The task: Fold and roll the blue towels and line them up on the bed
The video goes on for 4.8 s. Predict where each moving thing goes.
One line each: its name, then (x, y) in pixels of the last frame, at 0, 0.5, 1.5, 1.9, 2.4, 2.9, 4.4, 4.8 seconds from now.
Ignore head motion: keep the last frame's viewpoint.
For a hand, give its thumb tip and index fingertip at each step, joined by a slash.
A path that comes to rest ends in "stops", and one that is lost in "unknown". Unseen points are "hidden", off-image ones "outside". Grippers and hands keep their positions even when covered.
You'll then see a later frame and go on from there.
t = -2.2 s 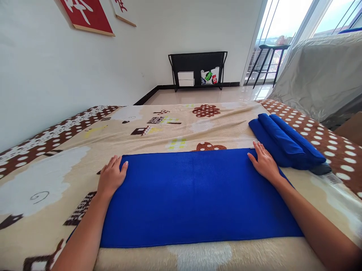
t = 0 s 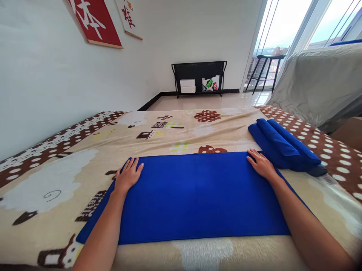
blue towel: (196, 194) (198, 191) (200, 204) (198, 194) (198, 190) (198, 197) (225, 154) (231, 162)
left hand: (142, 165)/(137, 158) (143, 186)/(142, 175) (192, 213)/(195, 195) (198, 162)/(198, 160) (197, 156)/(198, 155) (194, 148)/(195, 148) (87, 59)/(66, 59) (94, 68)/(88, 61)
right hand: (248, 157)/(247, 150) (247, 171)/(248, 159) outside/(221, 257) (205, 247)/(199, 232) (206, 243)/(198, 241) (210, 270)/(201, 269) outside outside

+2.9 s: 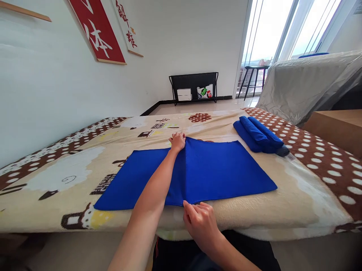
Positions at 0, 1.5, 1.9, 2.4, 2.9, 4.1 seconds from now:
blue towel: (186, 170) (189, 118) (191, 121) (196, 123) (190, 127) (193, 162)
left hand: (185, 138)/(185, 138) (121, 74)/(112, 74) (125, 77)/(121, 74) (135, 85)/(131, 83) (130, 88)/(127, 90) (152, 181)/(153, 179)
right hand: (189, 205)/(184, 207) (249, 57)/(249, 56) (250, 60)/(250, 57) (254, 66)/(256, 64) (245, 79)/(247, 83) (239, 168)/(241, 167)

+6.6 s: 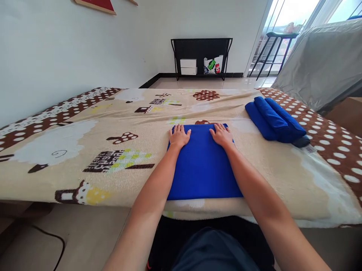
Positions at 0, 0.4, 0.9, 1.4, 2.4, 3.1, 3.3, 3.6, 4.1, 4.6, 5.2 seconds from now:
blue towel: (203, 160) (203, 158) (205, 158) (204, 163) (203, 168) stops
left hand: (190, 130)/(184, 124) (187, 135)/(181, 128) (208, 173)/(209, 160) (180, 206)/(192, 198) (152, 208)/(156, 207) (155, 202)/(162, 203) (162, 203)/(163, 205) (171, 200)/(167, 204) (179, 210)/(188, 201) (199, 221)/(211, 206) (166, 207)/(175, 201)
right hand: (211, 130)/(214, 125) (219, 134)/(221, 126) (211, 173)/(206, 161) (242, 207)/(233, 198) (263, 206)/(256, 202) (258, 199)/(253, 197) (257, 202)/(252, 198) (242, 197)/(248, 195) (233, 211)/(226, 201) (210, 229)/(199, 216) (239, 207)/(233, 198)

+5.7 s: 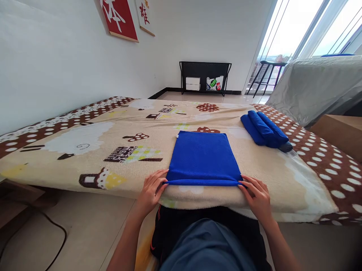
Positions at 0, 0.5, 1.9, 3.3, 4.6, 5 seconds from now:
left hand: (165, 185)/(168, 184) (163, 187)/(165, 188) (189, 188)/(190, 185) (172, 181)/(167, 186) (197, 194)/(204, 182) (182, 185)/(186, 173)
right hand: (241, 187)/(239, 183) (245, 191)/(243, 190) (218, 189)/(214, 182) (237, 184)/(245, 188) (211, 193)/(205, 181) (222, 187)/(221, 174)

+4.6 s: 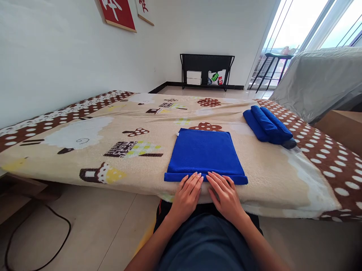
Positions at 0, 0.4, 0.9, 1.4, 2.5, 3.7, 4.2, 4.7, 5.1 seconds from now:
left hand: (198, 190)/(205, 178) (182, 180)/(186, 169) (168, 180)/(174, 173) (165, 178)/(168, 176) (182, 173)/(186, 166) (174, 173)/(181, 166) (171, 175)/(179, 170) (169, 174)/(176, 170) (201, 178)/(204, 167)
right hand: (212, 189)/(206, 177) (224, 183)/(222, 170) (240, 185)/(238, 175) (244, 183)/(242, 178) (230, 178)/(230, 168) (238, 178)/(236, 173) (241, 178)/(239, 172) (242, 177)/(237, 171) (210, 179)/(209, 167)

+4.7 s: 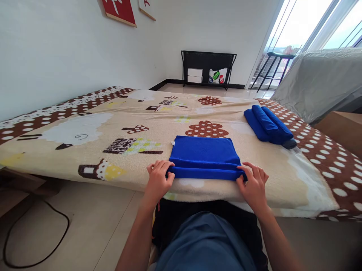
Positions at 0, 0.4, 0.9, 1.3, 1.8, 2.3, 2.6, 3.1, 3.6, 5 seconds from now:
left hand: (169, 172)/(176, 168) (201, 176)/(204, 166) (182, 168)/(185, 164) (208, 170)/(209, 162) (182, 164)/(183, 159) (180, 163)/(181, 158) (200, 167)/(201, 162) (192, 162)/(190, 155) (173, 174)/(179, 167) (171, 173)/(178, 171)
right hand: (242, 176)/(237, 170) (210, 178)/(209, 166) (231, 169)/(232, 163) (210, 167)/(209, 162) (227, 167)/(227, 163) (232, 167)/(234, 161) (217, 167)/(215, 163) (226, 163)/(228, 157) (242, 179)/(236, 170) (244, 176)/(239, 171)

